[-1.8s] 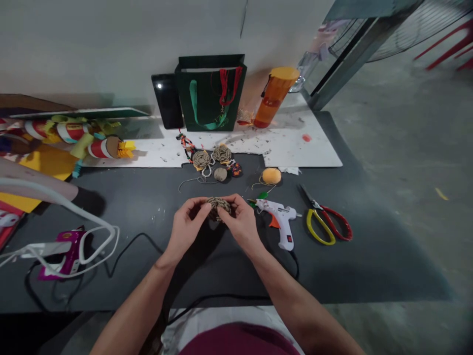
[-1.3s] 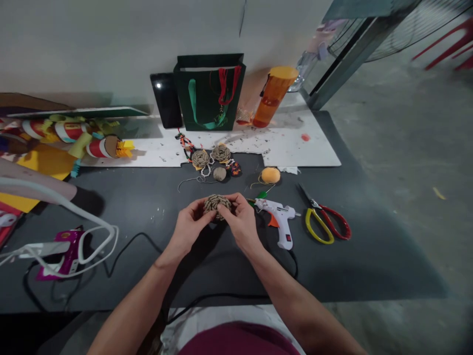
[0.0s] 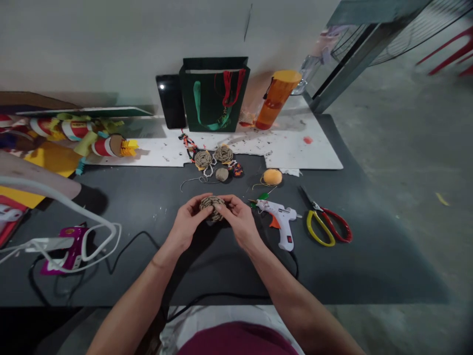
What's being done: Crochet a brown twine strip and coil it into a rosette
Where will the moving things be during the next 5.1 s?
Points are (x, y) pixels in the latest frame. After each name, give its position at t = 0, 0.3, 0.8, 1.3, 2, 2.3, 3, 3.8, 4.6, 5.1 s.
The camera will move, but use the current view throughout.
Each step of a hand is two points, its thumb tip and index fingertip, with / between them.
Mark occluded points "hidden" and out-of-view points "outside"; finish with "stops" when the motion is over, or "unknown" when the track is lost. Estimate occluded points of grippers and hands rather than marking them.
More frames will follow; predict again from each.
brown crocheted twine strip: (212, 208) (213, 210) (207, 204) (206, 208) (213, 205) (213, 207) (216, 204) (212, 204) (209, 205) (203, 204)
left hand: (214, 206)/(211, 196) (217, 211)/(214, 201) (212, 205)/(208, 198) (212, 204)/(211, 200) (210, 203)/(214, 197) (213, 209)/(214, 197) (214, 212)/(214, 216) (217, 208)/(218, 211) (214, 208)/(212, 204) (208, 202)/(207, 202)

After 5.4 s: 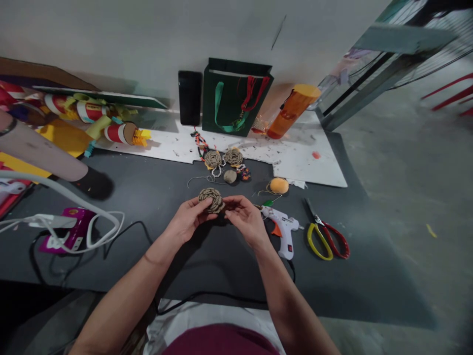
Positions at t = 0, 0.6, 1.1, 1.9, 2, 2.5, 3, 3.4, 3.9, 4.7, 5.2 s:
brown crocheted twine strip: (211, 200) (214, 205) (214, 206) (219, 208) (218, 210) (217, 216) (216, 213) (219, 204) (215, 203) stops
left hand: (215, 199)/(215, 199) (219, 205)/(220, 204) (221, 208)/(219, 203) (225, 209)/(221, 207) (222, 206)/(219, 204) (220, 207)/(218, 206) (218, 203)/(217, 204) (212, 192)/(223, 202) (218, 206)/(216, 191) (218, 202)/(218, 198) (222, 207)/(216, 198)

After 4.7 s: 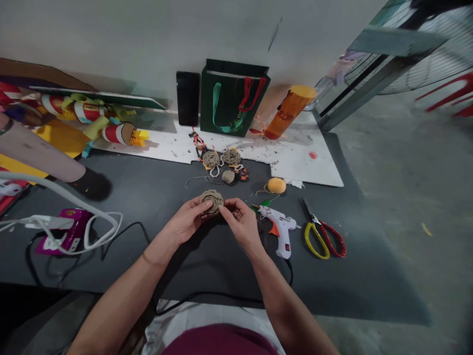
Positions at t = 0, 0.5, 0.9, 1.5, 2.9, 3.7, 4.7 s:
brown crocheted twine strip: (211, 202) (210, 203) (210, 202) (212, 202) (221, 203) (215, 207) (218, 208)
left hand: (216, 202)/(216, 199) (220, 207)/(214, 199) (220, 206)/(215, 200) (216, 199)/(217, 200) (216, 198)/(211, 213) (211, 195)/(212, 203) (212, 199)/(216, 197)
right hand: (222, 206)/(223, 207) (223, 208)/(224, 211) (221, 207)/(225, 204) (218, 210)/(223, 201) (223, 204)/(225, 193) (217, 210)/(216, 199) (216, 210)/(218, 198)

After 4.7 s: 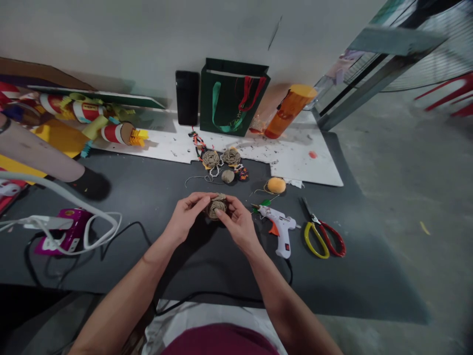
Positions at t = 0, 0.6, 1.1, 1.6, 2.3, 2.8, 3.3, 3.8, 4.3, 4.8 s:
brown crocheted twine strip: (217, 208) (217, 210) (215, 210) (213, 203) (217, 210) (219, 214) (212, 209) (201, 198) stops
left hand: (212, 199)/(215, 197) (218, 208)/(216, 199) (217, 203)/(214, 196) (216, 205)/(216, 193) (218, 207)/(217, 202) (218, 203)/(219, 204) (211, 202)/(216, 197) (203, 189)/(209, 194) (211, 200)/(210, 195) (204, 201)/(207, 191)
right hand: (216, 210)/(218, 198) (221, 207)/(221, 194) (225, 205)/(221, 207) (218, 205)/(218, 205) (224, 207)/(225, 206) (225, 214)/(227, 208) (215, 216)/(218, 212) (213, 208)/(205, 207) (212, 202)/(216, 195) (207, 210)/(212, 208)

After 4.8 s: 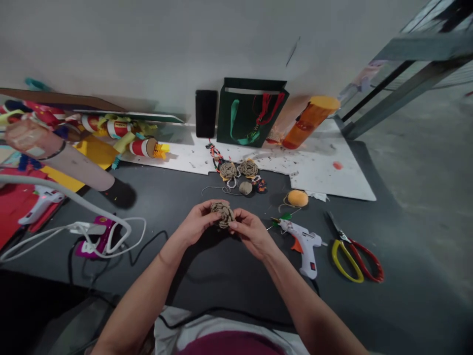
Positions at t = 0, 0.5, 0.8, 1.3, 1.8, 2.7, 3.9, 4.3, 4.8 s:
brown crocheted twine strip: (222, 214) (224, 215) (220, 227) (222, 232) (223, 224) (215, 237) (225, 215) (188, 224) (184, 223)
left hand: (225, 214)/(226, 204) (207, 205)/(221, 203) (210, 213)/(217, 203) (205, 201)/(210, 199) (224, 212)/(225, 219) (226, 212)/(229, 221) (223, 217)/(225, 218) (232, 223)/(238, 215) (231, 223)/(233, 215)
right hand: (228, 224)/(231, 222) (244, 222)/(247, 221) (235, 247)/(235, 238) (238, 257)/(239, 257) (226, 229)/(232, 206) (240, 215)/(241, 210) (246, 217)/(249, 210) (230, 227)/(231, 226) (233, 222)/(235, 217)

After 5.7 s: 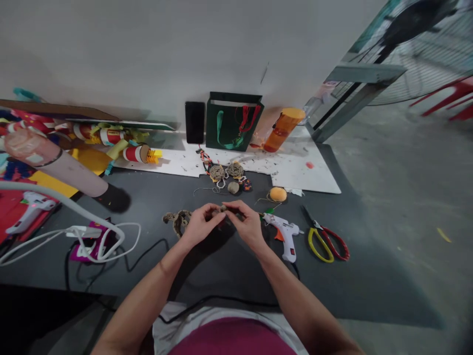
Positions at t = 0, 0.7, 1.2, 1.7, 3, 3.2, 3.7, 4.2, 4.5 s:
right hand: (225, 210)/(223, 205) (224, 209)/(222, 207) (224, 210)/(219, 209) (226, 210)/(219, 206) (225, 212)/(219, 213) (223, 212)/(217, 213) (221, 212)/(219, 210) stops

